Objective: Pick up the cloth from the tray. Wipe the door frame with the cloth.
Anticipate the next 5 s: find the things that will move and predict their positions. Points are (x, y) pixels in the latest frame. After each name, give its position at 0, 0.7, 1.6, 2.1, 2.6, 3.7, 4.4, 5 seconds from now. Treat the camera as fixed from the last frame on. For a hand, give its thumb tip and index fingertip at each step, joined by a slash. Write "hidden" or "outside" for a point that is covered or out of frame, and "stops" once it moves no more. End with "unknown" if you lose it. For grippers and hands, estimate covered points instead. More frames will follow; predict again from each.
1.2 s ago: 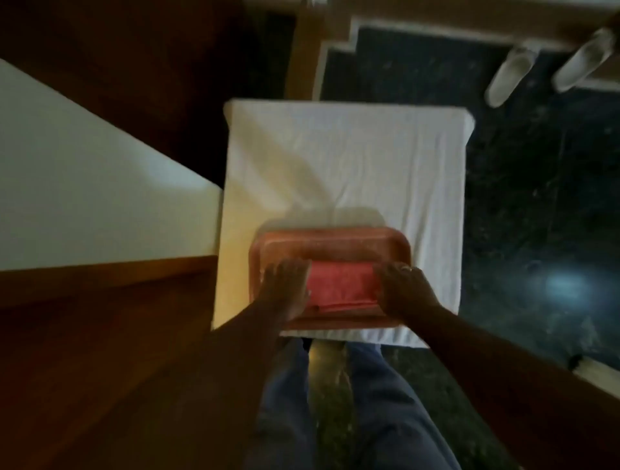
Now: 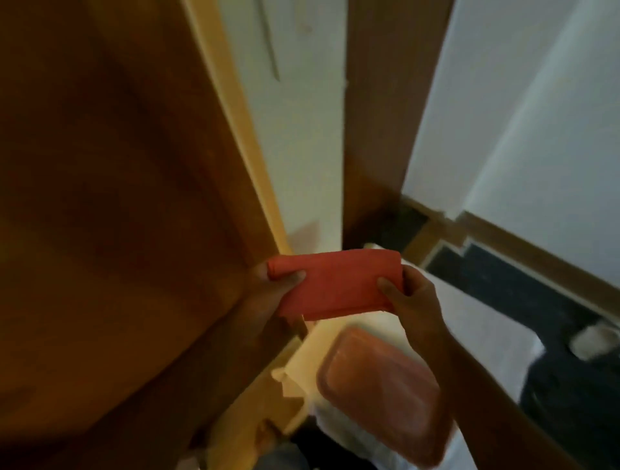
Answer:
red cloth: (336, 283) (140, 91) (218, 124) hidden hidden hidden hidden hidden
left hand: (304, 274)/(293, 264) outside (1, 2)/outside unknown
right hand: (378, 277)/(382, 268) (107, 13)/outside (196, 156)/(199, 87) unknown

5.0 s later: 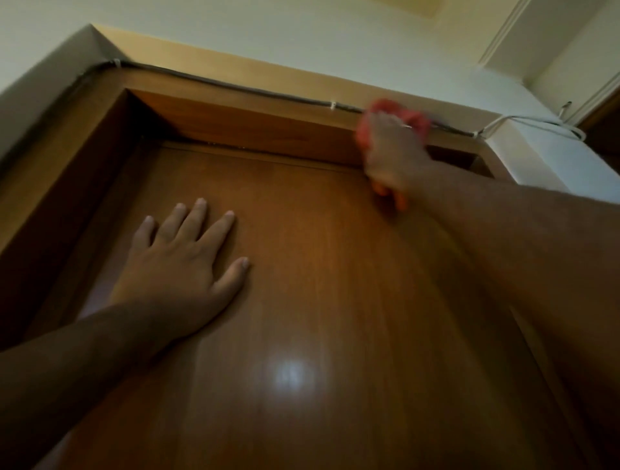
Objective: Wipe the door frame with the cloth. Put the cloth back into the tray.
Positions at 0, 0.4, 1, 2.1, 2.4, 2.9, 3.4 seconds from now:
red cloth: (390, 147) (297, 140) (351, 137) outside outside hidden hidden
left hand: (247, 255)/(231, 202) (244, 258)/(230, 206) (246, 260)/(229, 209) outside/(462, 385) outside outside unknown
right hand: (381, 164)/(367, 131) (290, 158)/(274, 97) (343, 165)/(324, 103) outside outside unknown

